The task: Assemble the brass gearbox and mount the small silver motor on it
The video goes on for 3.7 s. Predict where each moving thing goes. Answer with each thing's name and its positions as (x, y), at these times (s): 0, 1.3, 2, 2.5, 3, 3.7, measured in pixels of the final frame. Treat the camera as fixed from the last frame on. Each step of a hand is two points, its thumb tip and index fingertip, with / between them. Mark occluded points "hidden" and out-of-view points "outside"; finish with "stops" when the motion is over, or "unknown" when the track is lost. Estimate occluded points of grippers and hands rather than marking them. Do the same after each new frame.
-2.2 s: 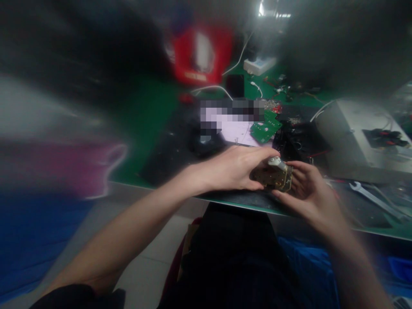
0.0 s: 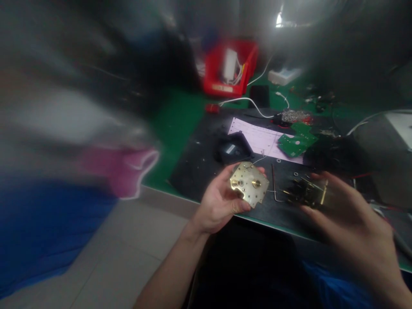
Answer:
flat brass gearbox plate: (249, 184) (250, 186) (256, 185) (245, 180) (252, 195) (288, 225)
brass gearbox base with gears: (308, 191) (300, 187) stops
small silver motor: hidden hidden (243, 172) hidden hidden (265, 203)
left hand: (257, 212)/(248, 167) (255, 213)/(248, 168) (261, 214)/(249, 169) (248, 201)/(243, 164) (258, 229)/(245, 174) (304, 271)/(279, 200)
right hand: (308, 210)/(325, 176) (298, 209)/(322, 172) (298, 203)/(318, 171) (304, 210)/(333, 177) (331, 252)/(345, 229) (315, 247)/(302, 265)

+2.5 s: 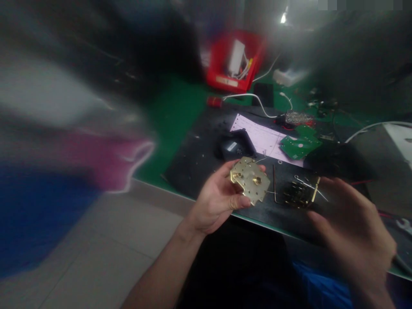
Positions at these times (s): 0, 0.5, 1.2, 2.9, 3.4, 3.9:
flat brass gearbox plate: (250, 180) (259, 197) (295, 230) (251, 189) (256, 186) (290, 205)
left hand: (255, 204)/(249, 163) (267, 235)/(253, 175) (313, 279)/(285, 204) (237, 192)/(238, 179) (245, 191)/(249, 181) (329, 288)/(316, 251)
right hand: (305, 214)/(336, 183) (331, 257)/(347, 235) (320, 253)/(306, 271) unknown

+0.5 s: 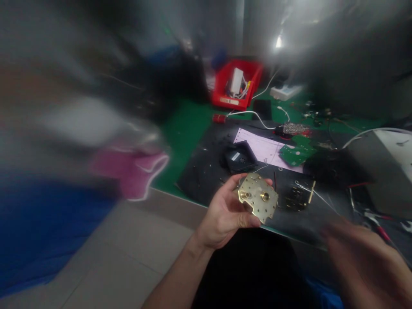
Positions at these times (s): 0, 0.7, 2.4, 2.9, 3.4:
flat brass gearbox plate: (258, 197) (291, 226) (253, 194) (259, 191) (284, 203)
left hand: (264, 227)/(252, 179) (306, 266)/(282, 204) (241, 196)/(241, 184) (249, 196)/(252, 186) (323, 277)/(307, 242)
right hand: (329, 254)/(341, 232) (315, 247)/(304, 264) unknown

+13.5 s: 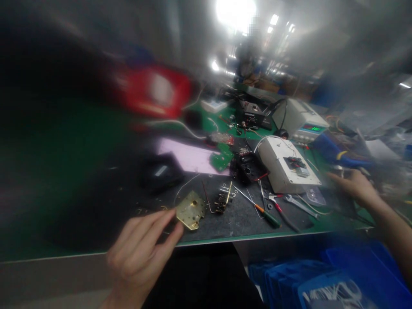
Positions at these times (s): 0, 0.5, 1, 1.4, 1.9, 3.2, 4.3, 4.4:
flat brass gearbox plate: (191, 210) (188, 214) (183, 218) (174, 223) (171, 219) (167, 218) (164, 223) (164, 226)
small silver motor: hidden (174, 220) (172, 217) (168, 223) (167, 227) (162, 223) (95, 202) (104, 206)
left hand: (173, 227)/(178, 221) (174, 227)/(174, 215) (172, 228)/(168, 216) (166, 233)/(162, 221) (167, 236)/(161, 225) (157, 232)/(159, 227) (95, 208)/(94, 213) (101, 212)/(101, 215)

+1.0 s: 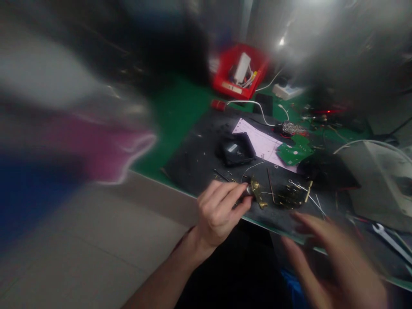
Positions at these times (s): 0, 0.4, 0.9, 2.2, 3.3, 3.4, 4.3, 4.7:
flat brass gearbox plate: (257, 194) (252, 195) (248, 191) (248, 189) (242, 192) (241, 194) (249, 195) (250, 194)
small silver motor: (247, 190) (243, 193) (244, 196) (241, 191) (204, 156) (206, 161) (200, 162) (205, 162)
left hand: (244, 198)/(248, 187) (241, 200)/(242, 190) (242, 203)/(242, 192) (240, 197)/(239, 193) (206, 160)/(202, 164) (207, 165)/(203, 167) (203, 166)/(198, 162) (207, 163)/(204, 161)

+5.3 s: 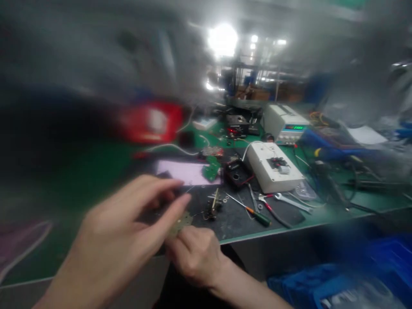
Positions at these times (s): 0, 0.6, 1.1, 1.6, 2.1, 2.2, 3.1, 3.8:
flat brass gearbox plate: (182, 223) hidden hidden (172, 227) (165, 230) (165, 230) (167, 223) (169, 224)
small silver motor: hidden hidden (296, 172) (188, 208) (142, 259) (145, 258) (156, 235) (156, 232)
left hand: (187, 202)/(184, 187) (291, 174)/(290, 168) (293, 177)/(302, 172) (198, 219)/(187, 203) (148, 263)/(137, 259) (151, 260)/(141, 258) (158, 241)/(157, 230) (158, 237)/(159, 229)

